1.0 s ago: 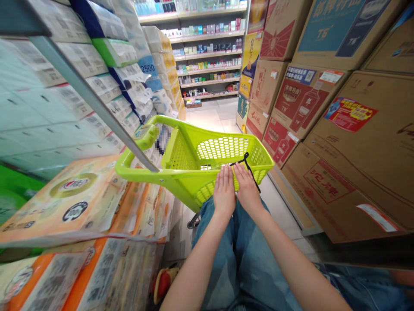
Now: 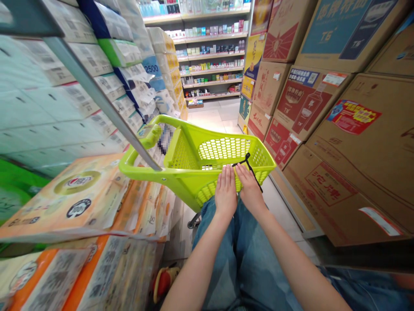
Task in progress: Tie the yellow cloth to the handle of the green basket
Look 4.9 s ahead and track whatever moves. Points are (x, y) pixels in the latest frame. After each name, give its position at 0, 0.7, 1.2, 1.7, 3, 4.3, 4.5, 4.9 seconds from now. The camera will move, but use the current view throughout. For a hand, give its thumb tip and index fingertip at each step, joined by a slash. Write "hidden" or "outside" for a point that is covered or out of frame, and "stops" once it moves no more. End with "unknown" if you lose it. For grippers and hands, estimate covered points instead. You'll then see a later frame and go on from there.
yellow cloth with black trim: (247, 168) (266, 167) (261, 166) (247, 168) (257, 165) (248, 169) (246, 168) (276, 169)
right hand: (244, 187)/(233, 167) (259, 183)/(255, 162) (262, 185)/(252, 164) (246, 185)/(237, 166) (259, 184)/(249, 165) (245, 186)/(237, 166) (243, 186)/(233, 167) (275, 182)/(269, 162)

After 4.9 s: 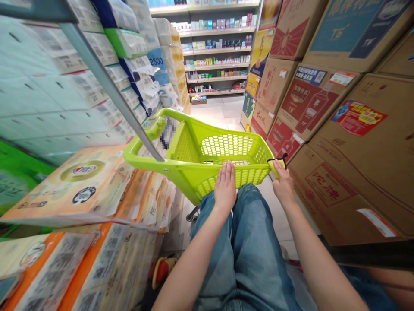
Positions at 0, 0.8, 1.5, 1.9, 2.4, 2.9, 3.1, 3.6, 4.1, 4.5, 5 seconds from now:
yellow cloth with black trim: (278, 167) (271, 165) (257, 164) (267, 164) (261, 163) (255, 163) (244, 163) (273, 165) (248, 164) (275, 165) (245, 164)
left hand: (229, 183)/(234, 164) (230, 182)/(233, 164) (237, 180)/(233, 164) (237, 180)/(232, 164) (236, 180)/(232, 163) (236, 181)/(232, 164) (235, 181)/(233, 163) (237, 180)/(233, 163) (237, 179)/(233, 163) (236, 180)/(233, 162) (233, 181)/(233, 164)
right hand: (275, 180)/(271, 160) (269, 181)/(263, 161) (258, 181)/(247, 162) (261, 178)/(256, 160) (262, 178)/(251, 161) (249, 175)/(243, 160) (241, 178)/(232, 162) (267, 178)/(263, 159) (248, 181)/(238, 162) (274, 180)/(269, 159) (243, 182)/(233, 163)

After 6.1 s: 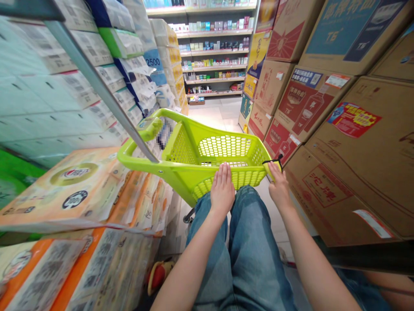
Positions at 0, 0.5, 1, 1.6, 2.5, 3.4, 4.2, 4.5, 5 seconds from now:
green shopping basket cart: (197, 158) (198, 160) (197, 158) (198, 159) (198, 160) (199, 160) (204, 157) (205, 155) (201, 154)
yellow cloth with black trim: (274, 168) (241, 167) (272, 167) (252, 166) (244, 166) (249, 165) (259, 181) (241, 189) (223, 185)
left hand: (231, 183)/(229, 165) (229, 184)/(229, 166) (230, 184)/(229, 165) (230, 184)/(229, 166) (229, 184)/(230, 166) (229, 184)/(229, 165) (222, 175)/(210, 161) (204, 167)/(196, 155) (188, 181)/(186, 163)
right hand: (272, 183)/(266, 162) (238, 183)/(229, 165) (268, 181)/(264, 161) (252, 185)/(241, 165) (242, 185)/(231, 165) (247, 183)/(238, 164) (258, 192)/(249, 182) (238, 202)/(228, 188) (224, 198)/(211, 184)

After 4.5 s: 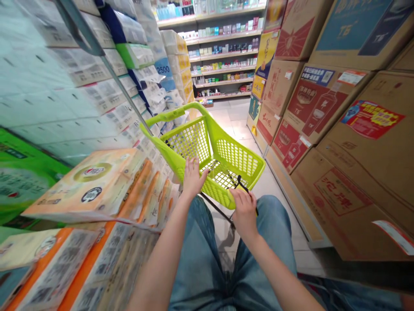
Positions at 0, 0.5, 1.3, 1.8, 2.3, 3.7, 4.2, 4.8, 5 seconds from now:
green shopping basket cart: (207, 157) (203, 156) (197, 164) (199, 167) stops
yellow cloth with black trim: (241, 191) (224, 187) (236, 188) (242, 199) (243, 196) (248, 195) (211, 211) (223, 206) (211, 210)
left hand: (206, 169)/(199, 157) (190, 181)/(189, 165) (193, 217)/(192, 197) (195, 233)/(193, 209) stops
right hand: (238, 204)/(229, 190) (225, 199)/(211, 186) (237, 203)/(224, 189) (242, 215)/(229, 200) (243, 212)/(230, 197) (250, 216)/(236, 197) (211, 232)/(196, 212) (221, 224)/(209, 202) (212, 228)/(196, 209)

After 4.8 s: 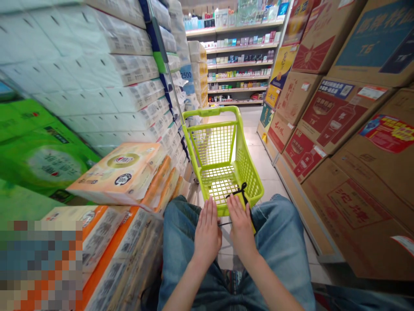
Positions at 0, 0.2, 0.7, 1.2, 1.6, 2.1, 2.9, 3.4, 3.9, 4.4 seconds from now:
yellow cloth with black trim: (241, 202) (230, 204) (244, 200) (266, 192) (228, 205) (260, 197) (264, 195) (243, 198) (228, 206) (265, 193)
right hand: (237, 219)/(229, 196) (229, 221)/(216, 202) (240, 216)/(232, 194) (266, 211)/(254, 189) (225, 220)/(213, 200) (255, 218)/(246, 195) (259, 215)/(250, 192) (243, 218)/(232, 198) (222, 222)/(214, 200) (260, 214)/(252, 188)

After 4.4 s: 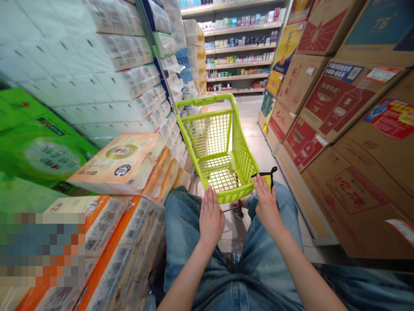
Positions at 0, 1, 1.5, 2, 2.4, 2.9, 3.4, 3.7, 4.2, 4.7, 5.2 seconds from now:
yellow cloth with black trim: (265, 181) (232, 193) (264, 180) (241, 188) (250, 185) (252, 184) (228, 192) (255, 181) (227, 192) (258, 183) (248, 185)
right hand: (260, 201)/(252, 177) (227, 208)/(216, 188) (261, 200)/(250, 177) (243, 209)/(228, 188) (244, 205)/(235, 182) (257, 203)/(242, 184) (223, 210)/(212, 190) (256, 199)/(243, 181) (223, 209)/(213, 190) (253, 200)/(245, 178) (251, 202)/(238, 184)

